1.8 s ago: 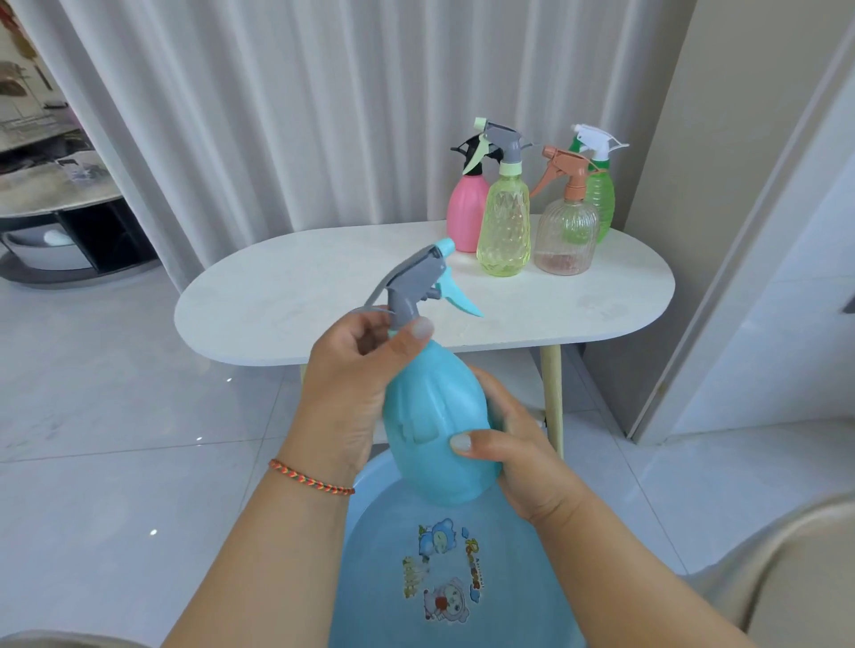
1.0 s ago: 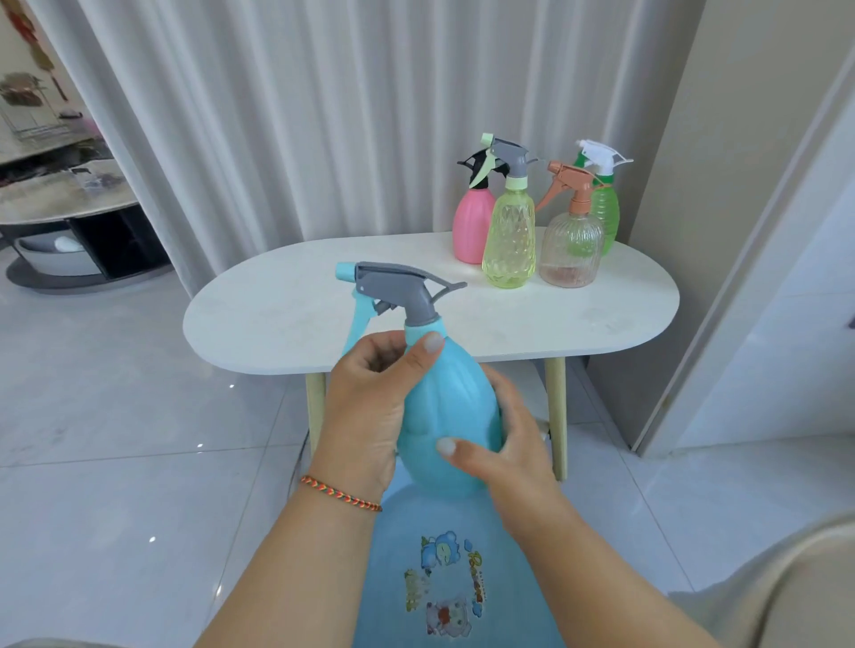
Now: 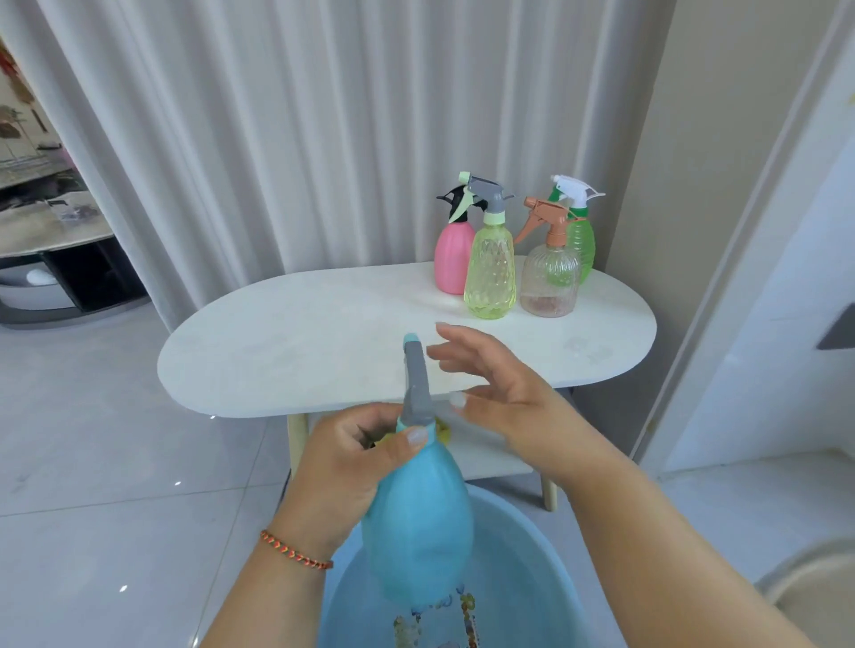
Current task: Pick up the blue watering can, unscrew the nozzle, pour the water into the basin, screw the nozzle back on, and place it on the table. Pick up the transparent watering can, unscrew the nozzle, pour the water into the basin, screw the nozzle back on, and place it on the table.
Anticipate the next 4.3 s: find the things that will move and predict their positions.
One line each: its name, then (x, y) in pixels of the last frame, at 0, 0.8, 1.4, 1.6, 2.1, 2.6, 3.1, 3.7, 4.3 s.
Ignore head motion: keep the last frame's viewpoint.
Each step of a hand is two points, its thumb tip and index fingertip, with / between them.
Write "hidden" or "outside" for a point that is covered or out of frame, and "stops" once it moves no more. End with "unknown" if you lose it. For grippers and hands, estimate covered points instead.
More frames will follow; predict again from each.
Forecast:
blue spray bottle with grey nozzle: (418, 514) (559, 260) (534, 117) (530, 149) (525, 234) (523, 248) stops
transparent ribbed bottle: (549, 281) (549, 281) (549, 281) (549, 281) (549, 281) (549, 281) (557, 290) (500, 469) (435, 565)
orange spray nozzle: (549, 216) (549, 216) (549, 216) (549, 216) (549, 216) (549, 216) (558, 217) (482, 339) (403, 458)
left hand: (438, 437)/(437, 423) (430, 376)/(425, 368) (435, 384)/(423, 376) (435, 375)/(422, 367) (436, 373)/(423, 366) (436, 379)/(423, 369) (439, 397)/(424, 392) (499, 391)/(506, 386) (429, 493)/(423, 494)
right hand: (444, 397)/(432, 337) (571, 104)/(563, 105) (564, 16)/(566, 27) (551, 72)/(549, 73) (531, 171)/(530, 172) (540, 154)/(547, 173) (575, 234)/(571, 231) (479, 347)/(501, 359) (428, 611)/(417, 549)

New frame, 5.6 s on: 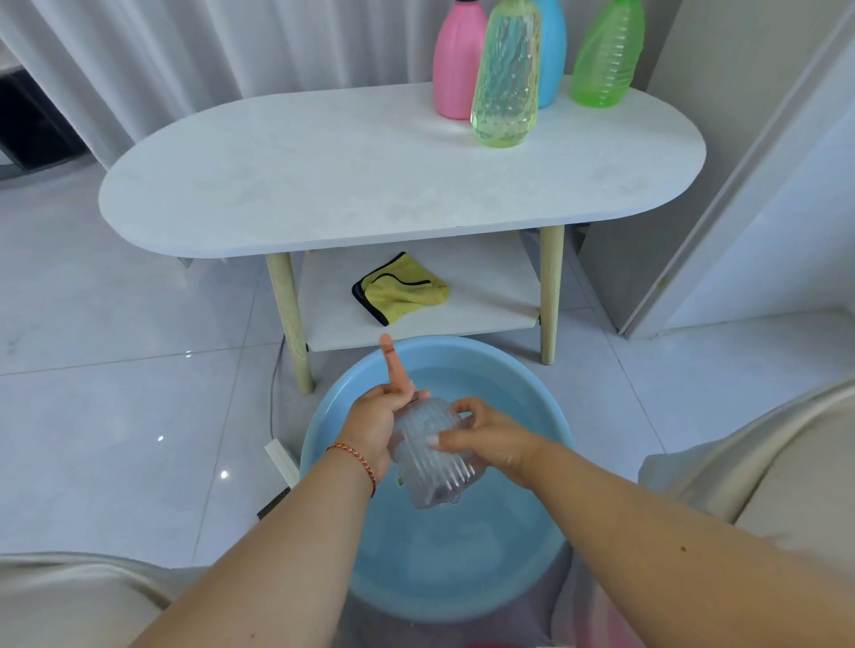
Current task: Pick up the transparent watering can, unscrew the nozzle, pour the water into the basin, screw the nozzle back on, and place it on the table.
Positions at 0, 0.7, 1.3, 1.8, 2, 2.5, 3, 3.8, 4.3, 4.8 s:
transparent ribbed bottle: (434, 452) (475, 482) (492, 481) (481, 489) stops
orange spray nozzle: (395, 369) (352, 397) (385, 405) (389, 413) stops
left hand: (416, 389)/(417, 392) (370, 394)/(364, 395) (398, 410)/(395, 414) (400, 417)/(398, 422) (399, 422)/(398, 426) stops
right hand: (428, 444)/(439, 416) (470, 507)/(495, 462) (476, 499)/(508, 465) (464, 504)/(496, 477) (468, 504)/(500, 478) (458, 496)/(505, 469) (459, 502)/(493, 486) (457, 505)/(495, 476) (459, 497)/(495, 475) (455, 503)/(506, 471)

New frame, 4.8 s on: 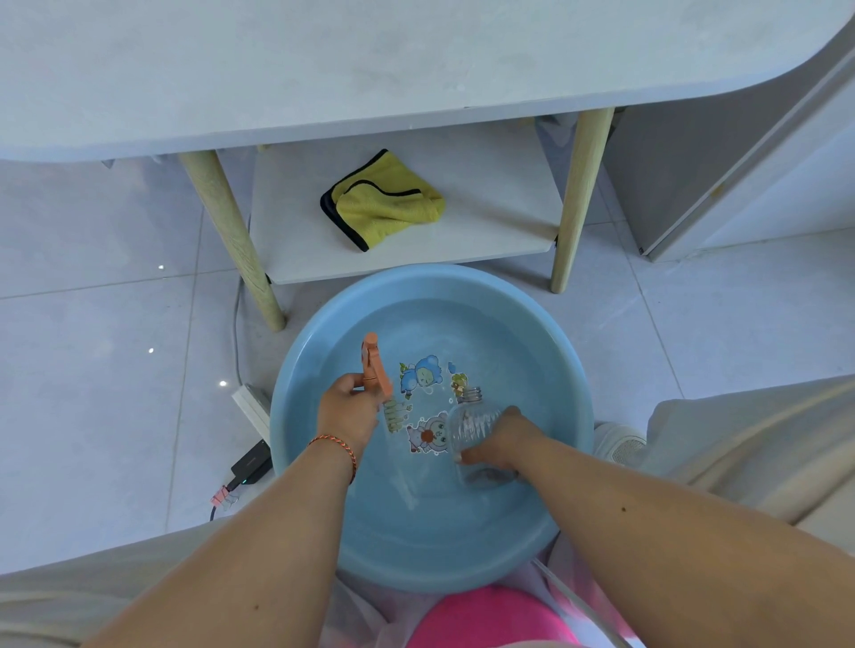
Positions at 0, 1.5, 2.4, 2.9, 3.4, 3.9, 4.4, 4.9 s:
transparent ribbed bottle: (478, 436) (482, 439) (483, 438) (483, 437) (482, 438) (482, 436) (477, 390) (474, 348)
orange spray nozzle: (375, 366) (375, 365) (375, 366) (375, 365) (374, 366) (373, 369) (364, 371) (293, 285)
left hand: (388, 375)/(385, 383) (391, 375)/(386, 383) (389, 375)/(386, 383) (389, 375)/(386, 383) (389, 376)/(386, 384) (384, 382)/(382, 385) (377, 381)/(377, 385) (330, 276)/(322, 274)
right hand: (451, 458)/(507, 417) (458, 459)/(509, 419) (458, 454)/(511, 411) (459, 453)/(510, 411) (456, 454)/(508, 413) (456, 450)/(508, 418) (452, 395)/(495, 387) (460, 383)/(490, 323)

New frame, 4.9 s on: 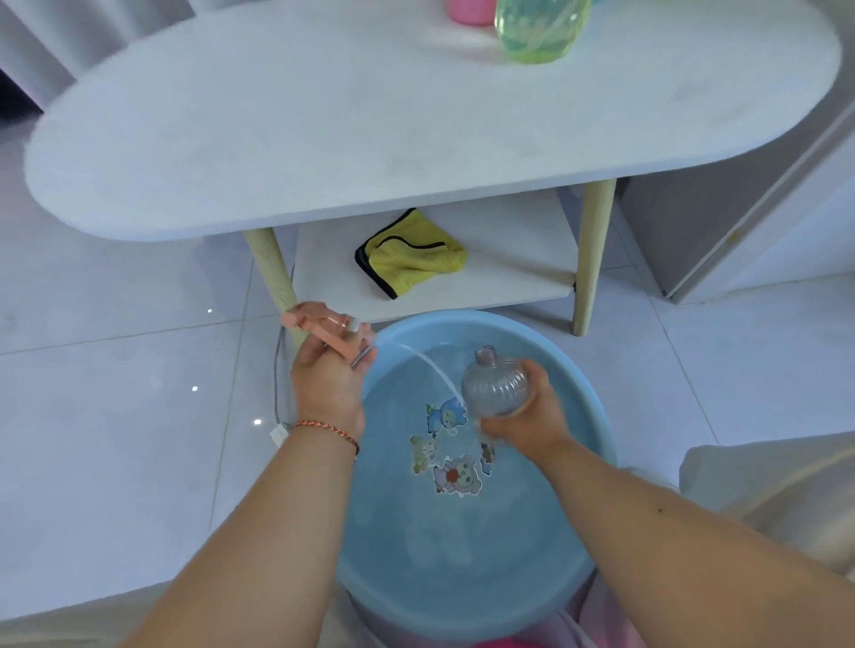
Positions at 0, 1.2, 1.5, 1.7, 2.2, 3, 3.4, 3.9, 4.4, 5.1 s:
transparent ribbed bottle: (496, 390) (438, 397) (435, 384) (441, 394) (454, 390) (457, 379) (454, 390) (453, 403) (651, 105) outside
orange spray nozzle: (330, 333) (376, 351) (356, 328) (327, 290) (352, 156) (378, 141) (365, 173) (408, 167) outside outside
left hand: (362, 325)/(355, 323) (424, 340)/(406, 328) (426, 323)/(400, 317) (414, 306)/(407, 299) (373, 275)/(405, 227) (391, 255)/(409, 217) (418, 273)/(407, 240) (436, 275)/(444, 274) (460, 290)/(450, 292) (436, 102)/(427, 118)
right hand: (482, 424)/(511, 366) (408, 458)/(451, 337) (404, 451)/(452, 319) (420, 458)/(444, 321) (465, 453)/(432, 313) (470, 412)/(433, 307) (468, 428)/(432, 316) (459, 447)/(414, 320) (643, 142)/(703, 8) outside

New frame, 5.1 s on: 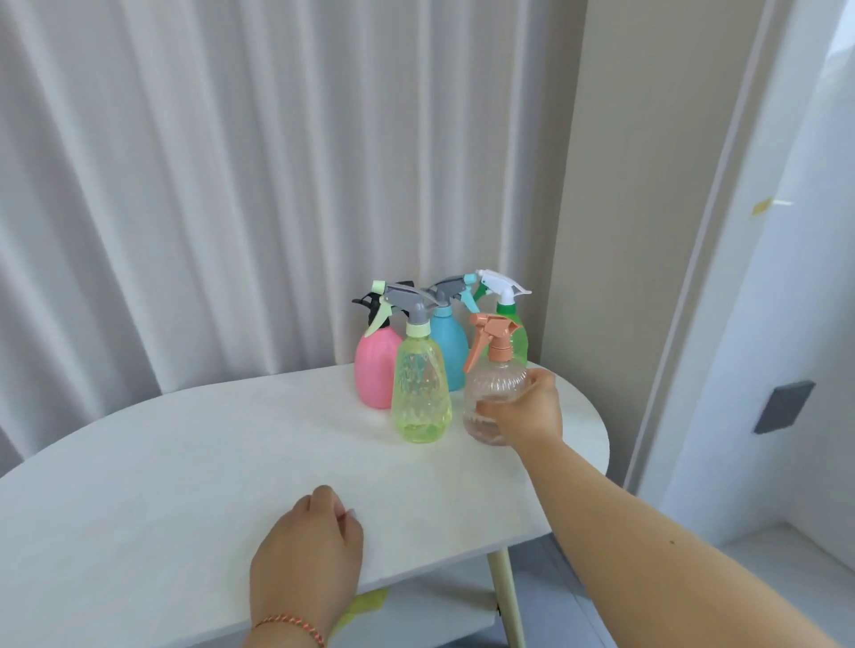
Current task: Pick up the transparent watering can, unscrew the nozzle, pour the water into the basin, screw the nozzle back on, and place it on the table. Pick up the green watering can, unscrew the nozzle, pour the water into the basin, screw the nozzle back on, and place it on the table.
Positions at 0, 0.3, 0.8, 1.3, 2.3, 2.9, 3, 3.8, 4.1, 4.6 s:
transparent ribbed bottle: (496, 402) (481, 391) stops
orange spray nozzle: (494, 333) (477, 325) (478, 325) (478, 325) (478, 325) (478, 325) (478, 325) hidden hidden hidden
green ribbed bottle: (517, 341) (517, 341) (512, 343) (599, 364) outside outside outside outside outside outside
white and green spray nozzle: (500, 286) (500, 286) (502, 285) (608, 277) outside outside outside outside outside outside
left hand: (348, 501)/(341, 511) (349, 516)/(339, 525) (353, 523)/(341, 531) (352, 507)/(345, 515) outside outside outside outside outside outside
right hand: (479, 409)/(517, 378) (495, 363)/(523, 363) (493, 342)/(522, 319) (584, 349)/(614, 345) outside outside outside outside outside outside

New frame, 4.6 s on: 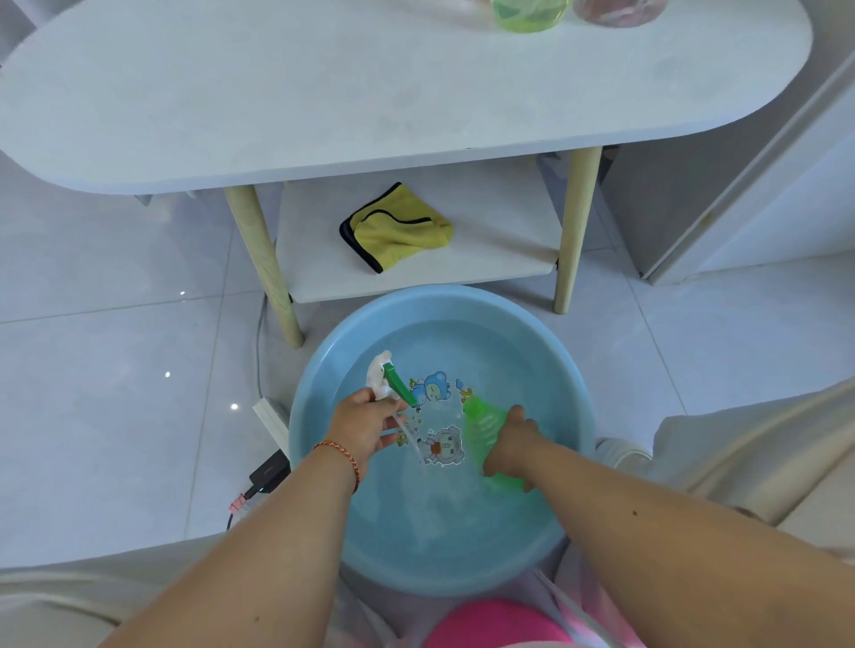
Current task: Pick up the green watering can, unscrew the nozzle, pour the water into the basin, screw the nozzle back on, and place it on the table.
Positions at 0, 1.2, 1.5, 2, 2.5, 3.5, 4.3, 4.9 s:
right hand: (481, 475)/(515, 418) (472, 452)/(516, 427) (467, 456)/(515, 429) (467, 454)/(515, 430) (468, 454)/(517, 429) (465, 453)/(517, 426) (453, 452)/(506, 427) (451, 457)/(506, 431)

